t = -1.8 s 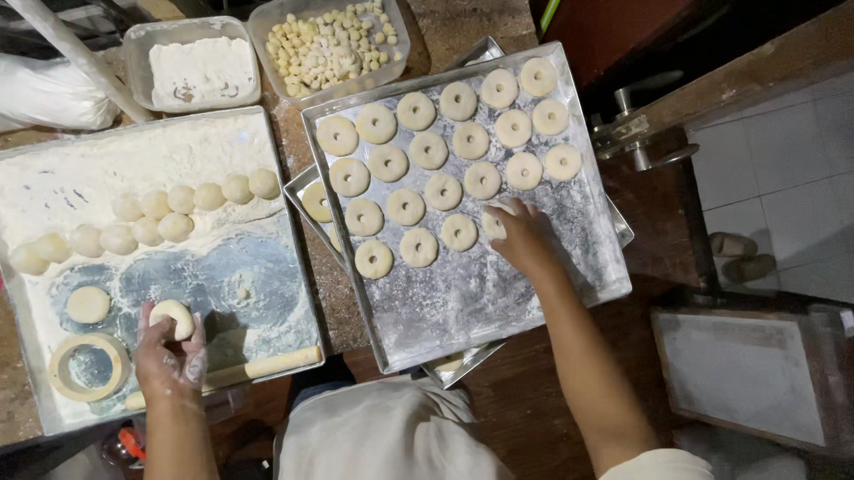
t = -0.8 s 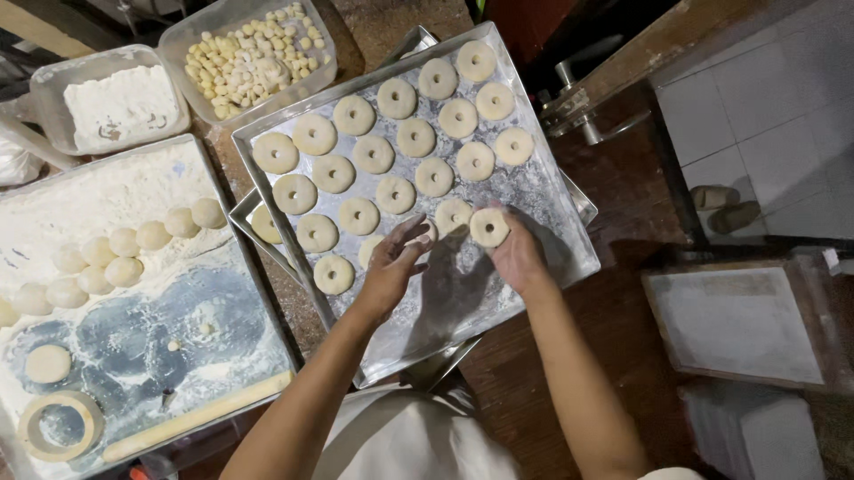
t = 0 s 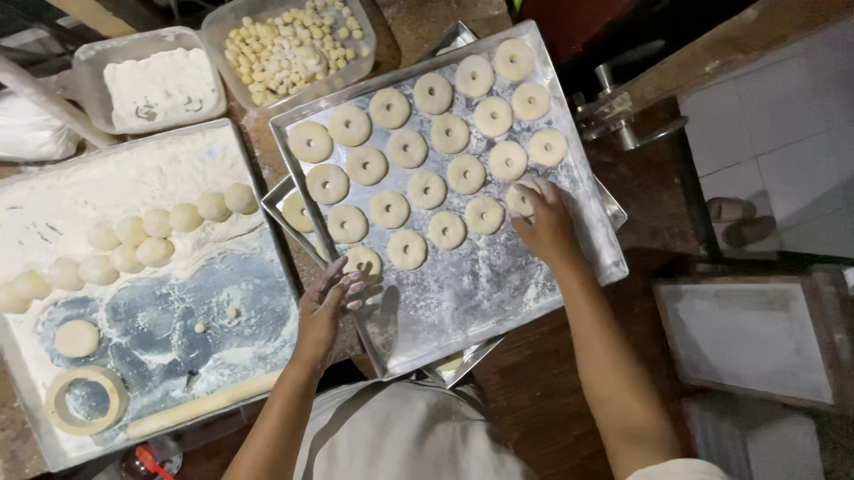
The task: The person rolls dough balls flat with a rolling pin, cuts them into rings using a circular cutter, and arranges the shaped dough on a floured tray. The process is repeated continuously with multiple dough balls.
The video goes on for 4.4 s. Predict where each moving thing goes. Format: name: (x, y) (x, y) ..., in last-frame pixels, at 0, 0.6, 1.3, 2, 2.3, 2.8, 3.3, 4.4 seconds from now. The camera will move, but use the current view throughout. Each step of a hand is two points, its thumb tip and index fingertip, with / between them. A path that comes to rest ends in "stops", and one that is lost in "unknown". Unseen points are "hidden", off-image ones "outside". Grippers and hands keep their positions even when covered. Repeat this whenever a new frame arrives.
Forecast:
dough ring: (76, 339) (74, 338) (64, 333) (66, 342) (81, 342) (179, 307) (565, 205) (531, 198)
small dough scraps: (216, 320) (216, 320) (159, 330) (110, 343) outside hidden hidden hidden
left hand: (349, 288)/(346, 264) (90, 349)/(70, 326) (71, 345)/(82, 312) (38, 350)/(77, 325) (61, 347)/(93, 321) (142, 316)/(181, 290) (491, 244)/(489, 218) (233, 290)/(237, 266)
right hand: (517, 224)/(517, 195) (294, 324)/(283, 299) (167, 346)/(168, 338) (127, 355)/(129, 350) outside (278, 188)/(273, 181) (583, 214)/(577, 197) (533, 269)/(549, 252)

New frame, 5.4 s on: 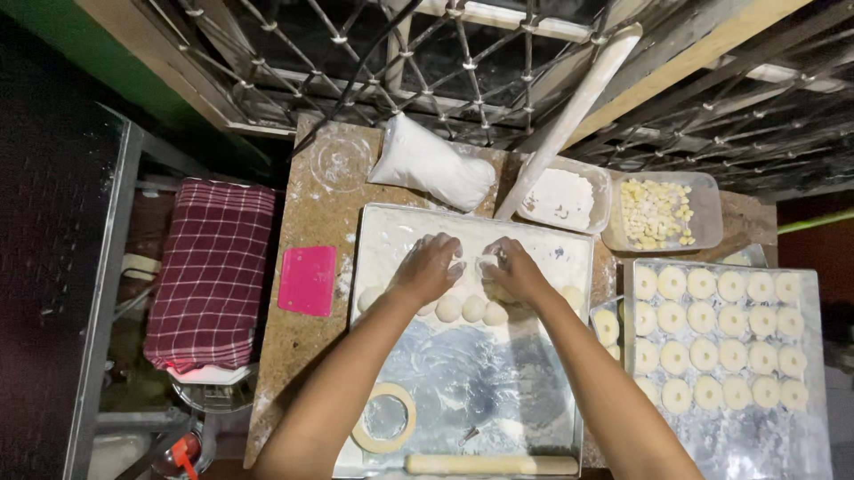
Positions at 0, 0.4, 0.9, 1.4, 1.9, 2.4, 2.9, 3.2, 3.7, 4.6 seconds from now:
round piece of dough: (447, 261) (442, 258) (442, 295) (443, 334) (443, 373) hidden hidden hidden (443, 364) (434, 367)
round piece of dough: (488, 264) (479, 265) (483, 322) (484, 366) stops
round piece of dough: hidden hidden hidden (497, 280) (499, 267) (471, 275) (513, 333) (534, 363) (541, 367) (526, 375)
left hand: (462, 275)/(457, 264) (445, 277)/(452, 256) (460, 344)/(463, 323) (462, 414)/(471, 384) (454, 405)/(462, 379) (450, 406)/(456, 373) (443, 404)/(454, 382) (440, 390)/(453, 362) (456, 405)/(461, 367) (437, 396)/(448, 369)
right hand: (489, 275)/(491, 257) (476, 285)/(471, 249) (485, 354)/(474, 338) (506, 312)/(491, 287) (500, 283)/(498, 266) (471, 298)/(471, 268) (510, 353)/(509, 327) (515, 399)/(522, 362) (481, 399)/(478, 360) (531, 399)/(524, 370)

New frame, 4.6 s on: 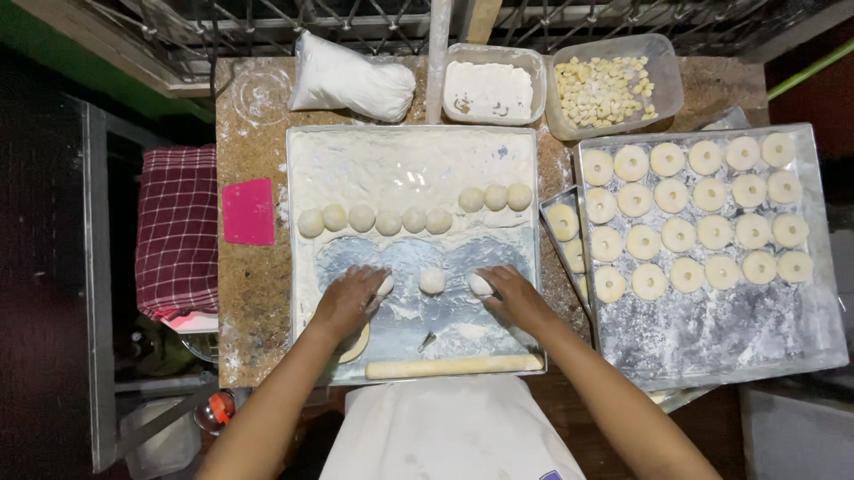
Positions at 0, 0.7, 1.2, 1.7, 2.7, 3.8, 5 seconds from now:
wooden rolling pin: (454, 365) (454, 365) (449, 366) (450, 331) (438, 257) (439, 259) (439, 342)
left hand: (379, 306)/(389, 281) (389, 304)/(400, 281) (366, 347)/(354, 337) (403, 338)/(391, 342) (416, 239)/(387, 193) (424, 218)/(397, 178) (374, 292)/(377, 282)
right hand: (489, 308)/(478, 280) (485, 305)/(474, 277) (495, 366)/(500, 365) (501, 322)/(509, 323) (466, 237)/(483, 197) (473, 235)/(509, 199) (487, 304)/(483, 269)

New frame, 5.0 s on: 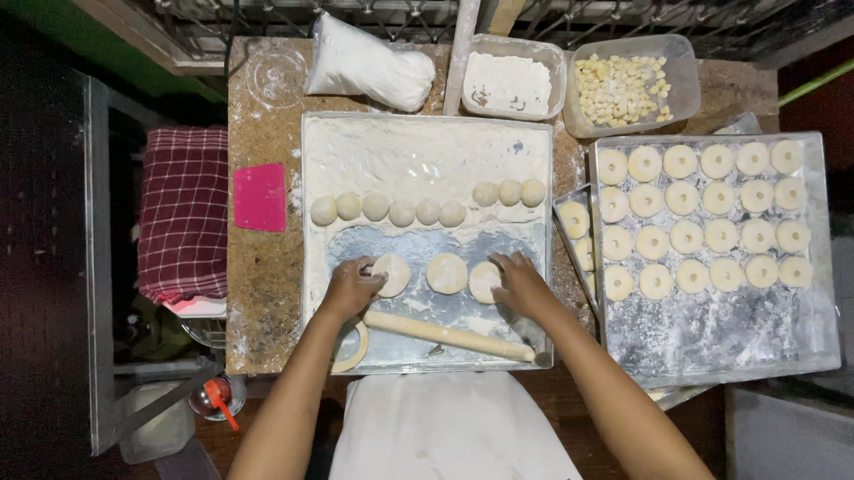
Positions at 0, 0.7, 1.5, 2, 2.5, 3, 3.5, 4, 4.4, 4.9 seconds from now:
round piece of dough: (390, 275) (389, 272) (389, 272) (389, 272) (389, 272) (389, 272) (364, 266) (381, 277) (367, 264) (374, 246)
wooden rolling pin: (448, 336) (451, 328) (439, 291) (444, 274) (432, 328) (442, 351) (441, 353) (436, 368) (441, 364) (438, 357)
beige ring cutter: (339, 343) (339, 343) (339, 343) (339, 343) (338, 325) (372, 282) (364, 265) (377, 274) (370, 269) (373, 258)
left hand: (385, 285)/(388, 275) (404, 340)/(409, 325) (425, 333)/(396, 279) (426, 288)/(391, 236) (359, 364)/(331, 318) (395, 323)/(374, 266) (396, 288)/(349, 253) (403, 304)/(361, 265) (400, 289)/(348, 266) (401, 271)/(351, 252)
right hand: (497, 300)/(493, 265) (509, 314)/(509, 294) (474, 330)/(504, 289) (476, 282)/(509, 244) (489, 370)/(484, 345) (493, 371)/(495, 345) (491, 366)/(499, 339) (493, 381)/(500, 352) (495, 379)/(504, 346) (493, 367)/(501, 340)

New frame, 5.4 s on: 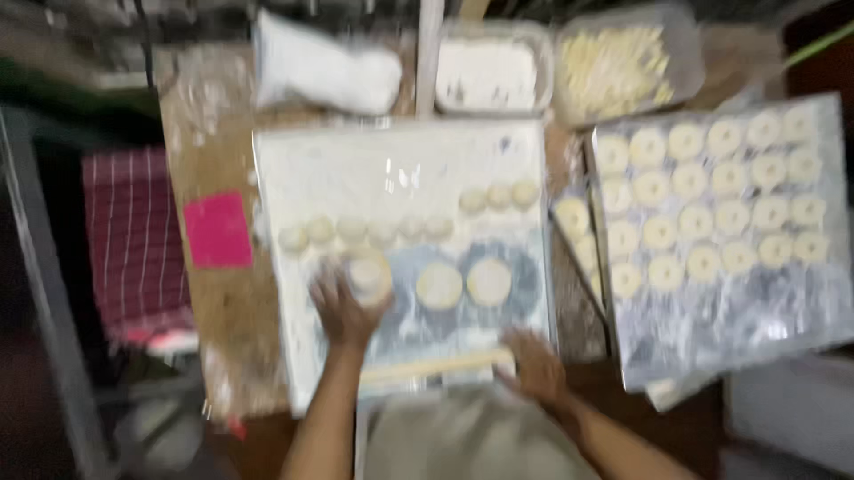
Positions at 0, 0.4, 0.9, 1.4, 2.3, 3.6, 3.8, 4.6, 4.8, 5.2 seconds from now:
round piece of dough: (439, 285) (439, 285) (453, 298) (434, 278) (419, 295) (415, 287) stops
round piece of dough: (488, 281) (488, 281) (488, 281) (488, 281) (488, 281) (492, 298) (488, 290) (504, 276) (499, 307) (499, 299)
wooden rolling pin: (439, 367) (450, 357) (457, 364) (456, 347) (452, 365) (452, 382) (448, 372) (458, 356) (445, 385) (472, 377)
beige ring cutter: (360, 280) (378, 290) (445, 295) (429, 280) (422, 298) (488, 293) (486, 287) (515, 282) (503, 304) (503, 294)
left hand: (393, 299)/(339, 270) (409, 314)/(371, 300) (465, 335)/(452, 286) (456, 313)/(425, 272) (448, 329)/(417, 286) (507, 326)/(500, 281) (502, 329)/(495, 282) (533, 324)/(526, 267) (529, 322)/(528, 283) (526, 327)/(527, 296)
right hand: (497, 375)/(504, 344) (500, 368)/(507, 339) (498, 370)/(506, 343) (501, 360)/(510, 329) (497, 379)/(507, 345) (482, 386)/(487, 372) (482, 380)/(490, 362) (496, 362)/(510, 346) (496, 363)/(506, 350) (509, 378)/(515, 365)

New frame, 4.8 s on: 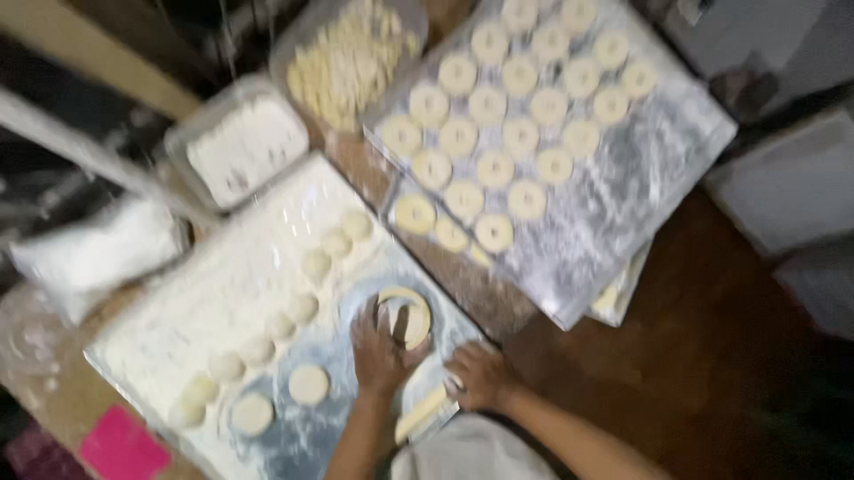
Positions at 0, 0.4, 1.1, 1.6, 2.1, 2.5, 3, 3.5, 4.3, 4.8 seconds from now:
round piece of dough: (404, 320) (398, 313) (373, 293) stops
wooden rolling pin: (426, 409) (426, 395) (411, 384) stops
beige ring cutter: (399, 319) (391, 310) (263, 447) (295, 461) stops
small metal cone tip: hidden hidden hidden (361, 432) (251, 413) (244, 402) (246, 387) (241, 404) (304, 359) (323, 352)
left hand: (427, 319)/(393, 292) (426, 326)/(394, 306) (308, 458)/(231, 452) (329, 451)/(347, 422) (249, 422)/(261, 406) (242, 406)/(258, 393) (247, 396)/(259, 387) (226, 415)/(244, 401) (305, 362)/(318, 357) (315, 355)/(331, 347)
right hand: (450, 363)/(453, 344) (447, 379)/(446, 363) (400, 430)/(398, 433) (383, 423)/(377, 421) (432, 364)/(422, 354) (427, 364)/(417, 351) (423, 366)/(418, 349) (422, 366)/(419, 350) stops

